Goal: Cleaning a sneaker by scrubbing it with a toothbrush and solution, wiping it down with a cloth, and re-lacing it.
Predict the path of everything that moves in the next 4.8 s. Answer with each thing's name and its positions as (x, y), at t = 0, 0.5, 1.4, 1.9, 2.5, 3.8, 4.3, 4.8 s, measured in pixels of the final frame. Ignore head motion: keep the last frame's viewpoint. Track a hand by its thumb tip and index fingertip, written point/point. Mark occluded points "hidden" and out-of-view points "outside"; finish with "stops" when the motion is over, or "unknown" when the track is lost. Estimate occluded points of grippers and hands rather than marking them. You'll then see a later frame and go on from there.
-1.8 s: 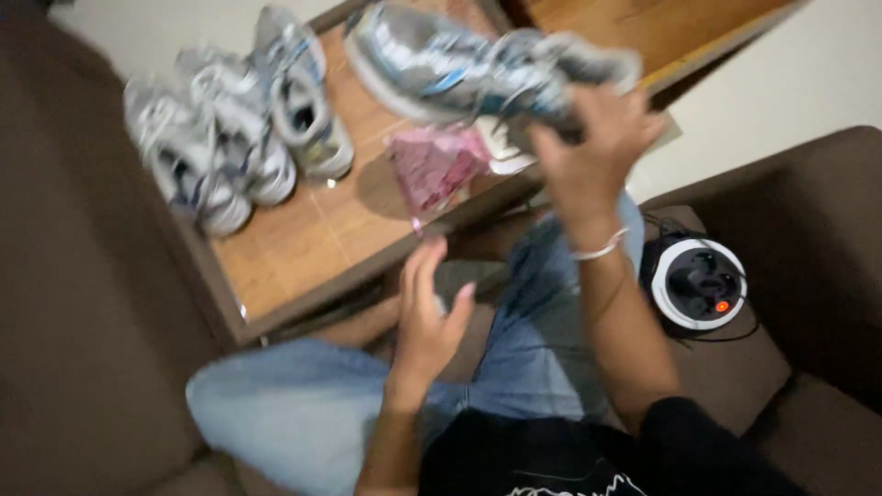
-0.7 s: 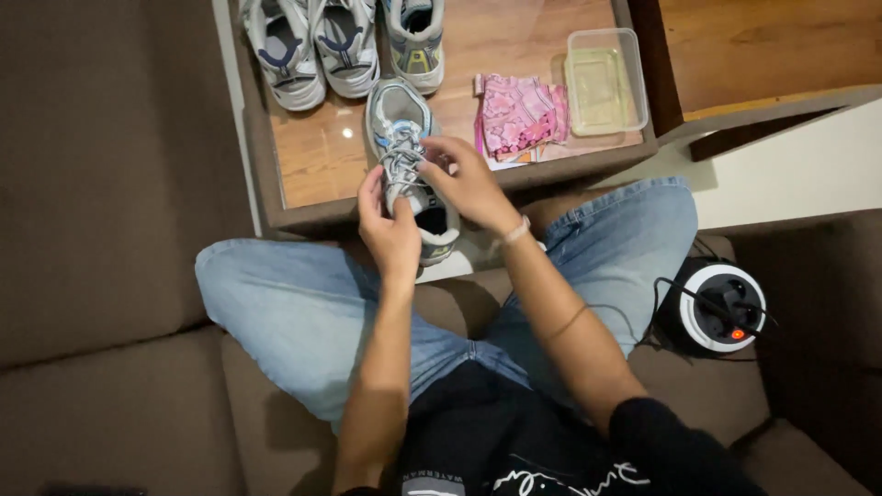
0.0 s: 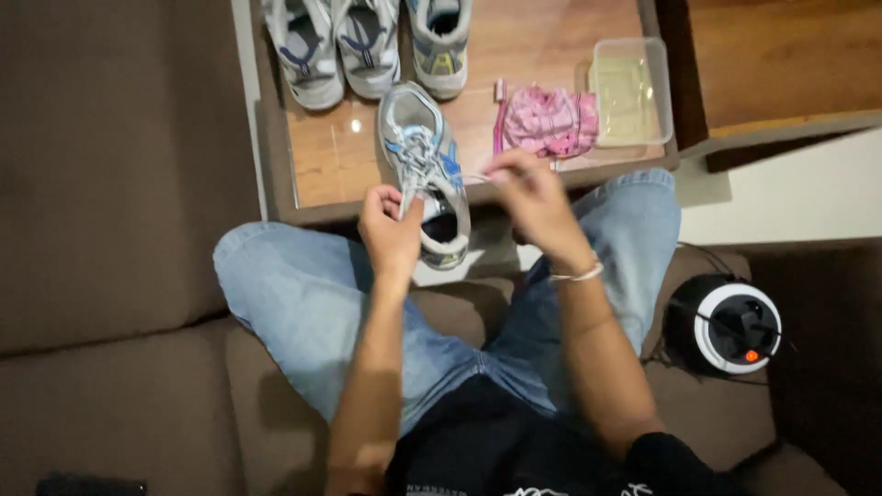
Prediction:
grey and blue sneaker: (425, 174) (426, 164) (439, 161) (436, 164) (437, 166) stops
left hand: (416, 201)/(400, 201) (354, 195)/(346, 203) (448, 170)/(439, 166) (407, 158)/(404, 149) (397, 169)/(401, 178) (439, 168)/(440, 150) (395, 157)/(398, 167) (435, 200)/(415, 174)
right hand: (489, 172)/(484, 164) (450, 191)/(450, 167) (462, 166)/(457, 156) (458, 151)/(455, 150) (466, 179)/(484, 155) (467, 186)/(477, 175) (483, 172)/(487, 165) (470, 177)/(469, 180)

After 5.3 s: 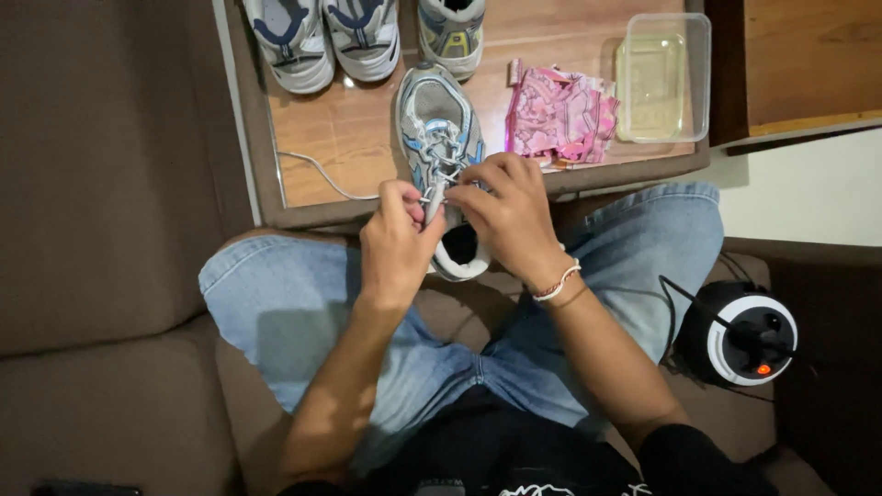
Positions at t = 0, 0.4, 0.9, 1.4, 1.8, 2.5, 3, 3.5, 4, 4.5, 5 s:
left hand: (438, 213)/(412, 199) (439, 212)/(408, 198) (439, 215)/(402, 198) (442, 222)/(411, 195) (437, 218)/(418, 204) (422, 215)/(419, 181) (426, 203)/(430, 173) (428, 196)/(417, 194) (434, 193)/(416, 185) (435, 193)/(417, 180) (438, 198)/(417, 178)
right hand: (451, 194)/(451, 195) (581, 138)/(586, 136) (535, 168)/(523, 159) (451, 198)/(448, 198) (541, 159)/(537, 155) (604, 144)/(592, 148) (487, 192)/(480, 180) (425, 249)/(419, 247) (467, 266)/(450, 270) (489, 186)/(484, 178) (448, 239)/(454, 240)

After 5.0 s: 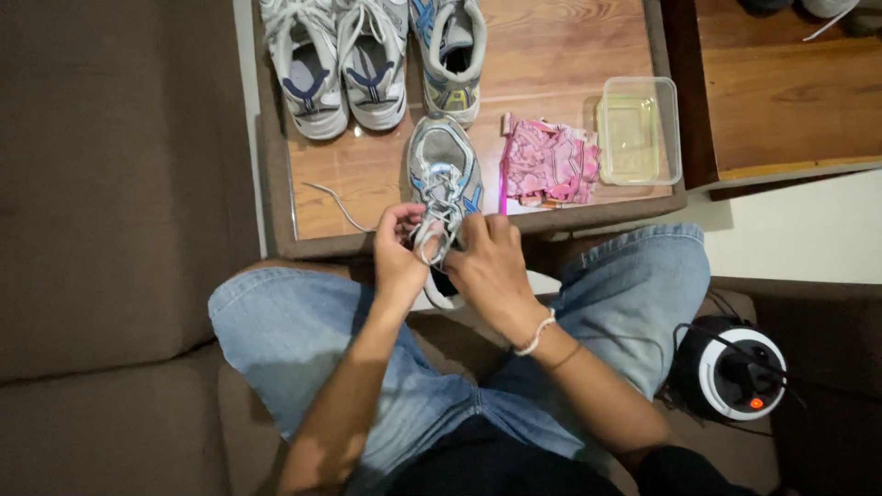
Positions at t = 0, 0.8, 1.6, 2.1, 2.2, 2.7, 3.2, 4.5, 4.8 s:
left hand: (441, 227)/(422, 209) (434, 226)/(430, 220) (436, 227)/(428, 224) (432, 225)/(425, 216) (435, 227)/(441, 217) (452, 232)/(451, 220) (458, 257)/(458, 231) (390, 266)/(383, 231) (391, 229)/(391, 225)
right hand: (450, 264)/(455, 265) (493, 271)/(487, 273) (455, 250)/(422, 225) (469, 285)/(459, 285) (474, 275)/(461, 267) (454, 268)/(475, 237) (468, 259)/(485, 233) (474, 254)/(490, 207) (471, 253)/(485, 208)

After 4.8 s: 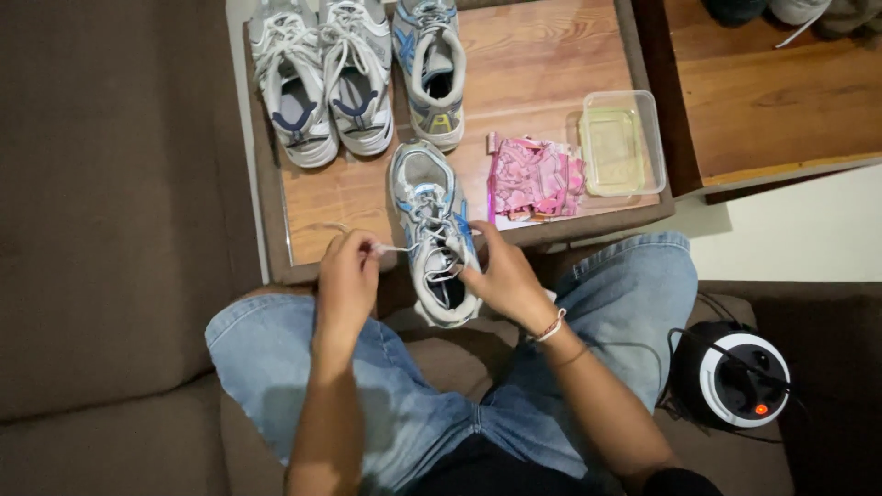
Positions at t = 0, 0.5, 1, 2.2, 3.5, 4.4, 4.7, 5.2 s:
grey and blue sneaker: (436, 233) (432, 225) (431, 227) (430, 223) (426, 225) stops
left hand: (379, 252)/(378, 248) (451, 293)/(455, 297) (444, 296)/(455, 285) (426, 242)/(422, 253) (402, 260)/(401, 228) (434, 246)/(435, 271) (430, 257)/(426, 256) (422, 266)/(422, 246)
right hand: (458, 272)/(470, 227) (463, 274)/(466, 223) (462, 269)/(466, 225) (463, 261)/(464, 230) (451, 276)/(460, 230) (454, 272)/(455, 225) (458, 270)/(458, 221) (442, 270)/(436, 257)

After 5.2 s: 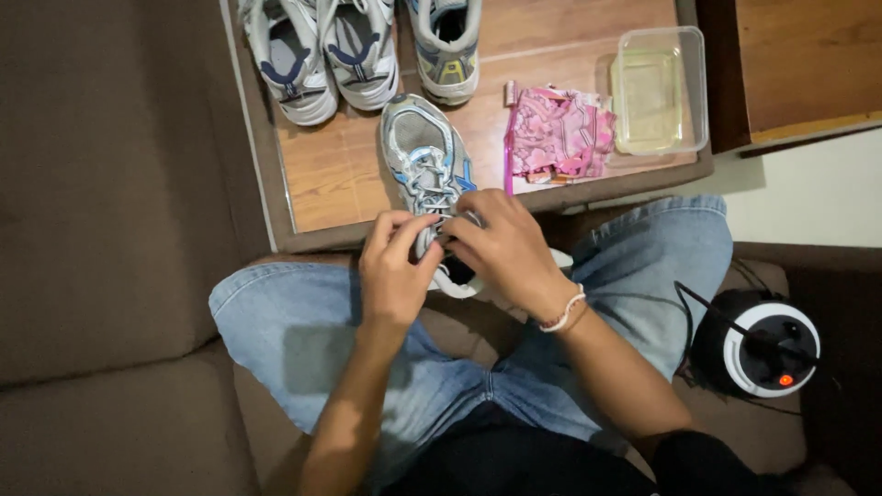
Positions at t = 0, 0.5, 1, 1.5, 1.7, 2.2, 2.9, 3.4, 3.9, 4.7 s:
grey and blue sneaker: (431, 190) (436, 193) (442, 191) (442, 193) (437, 197) (443, 201) (436, 202) (441, 202) (448, 201) (440, 168)
pink patterned cloth: (560, 134) (560, 134) (560, 134) (560, 134) (560, 134) (560, 134) (560, 134) (560, 134) (561, 132) (417, 258)
left hand: (434, 238)/(434, 217) (434, 246)/(425, 228) (442, 252)/(417, 226) (432, 217)/(426, 205) (421, 226)/(416, 214) (480, 428)/(502, 427) (449, 323)/(487, 289) (402, 271)/(398, 257) (424, 238)/(438, 189) (410, 240)/(363, 189)
right hand: (455, 242)/(449, 229) (457, 222)/(446, 218) (455, 216)/(451, 205) (448, 232)/(458, 190) (460, 229)/(463, 211) (477, 232)/(475, 216) (464, 227)/(464, 206) (471, 220)/(472, 215) (528, 174)/(541, 115) (435, 287)/(417, 300)

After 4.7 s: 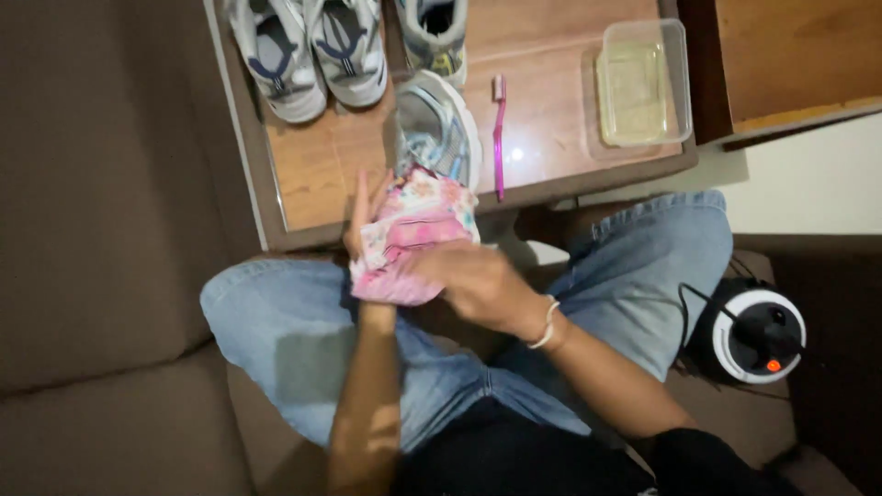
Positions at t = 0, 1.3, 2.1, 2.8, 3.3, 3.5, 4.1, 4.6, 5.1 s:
grey and blue sneaker: (434, 154) (430, 180) (446, 185) (446, 168) (457, 172) (457, 172) (405, 187) (433, 193) (398, 201)
pink patterned cloth: (413, 240) (454, 156) (451, 171) (485, 233) (491, 225) (459, 257) (546, 98) (552, 109) (548, 116)
left hand: (404, 228)/(356, 175) (446, 254)/(390, 232) (507, 279)/(427, 242) (477, 270)/(414, 238) (447, 275)/(432, 261) (438, 269)/(408, 242) (363, 268)/(365, 265) (428, 261)/(379, 237) (340, 261)/(374, 237)
right hand: (432, 270)/(413, 283) (481, 167)/(467, 152) (472, 205)/(439, 185) (542, 252)/(522, 241) (510, 253)/(487, 241) (505, 268)/(488, 243) (542, 127)/(545, 106) (516, 159)/(518, 147) (556, 133)/(538, 104)

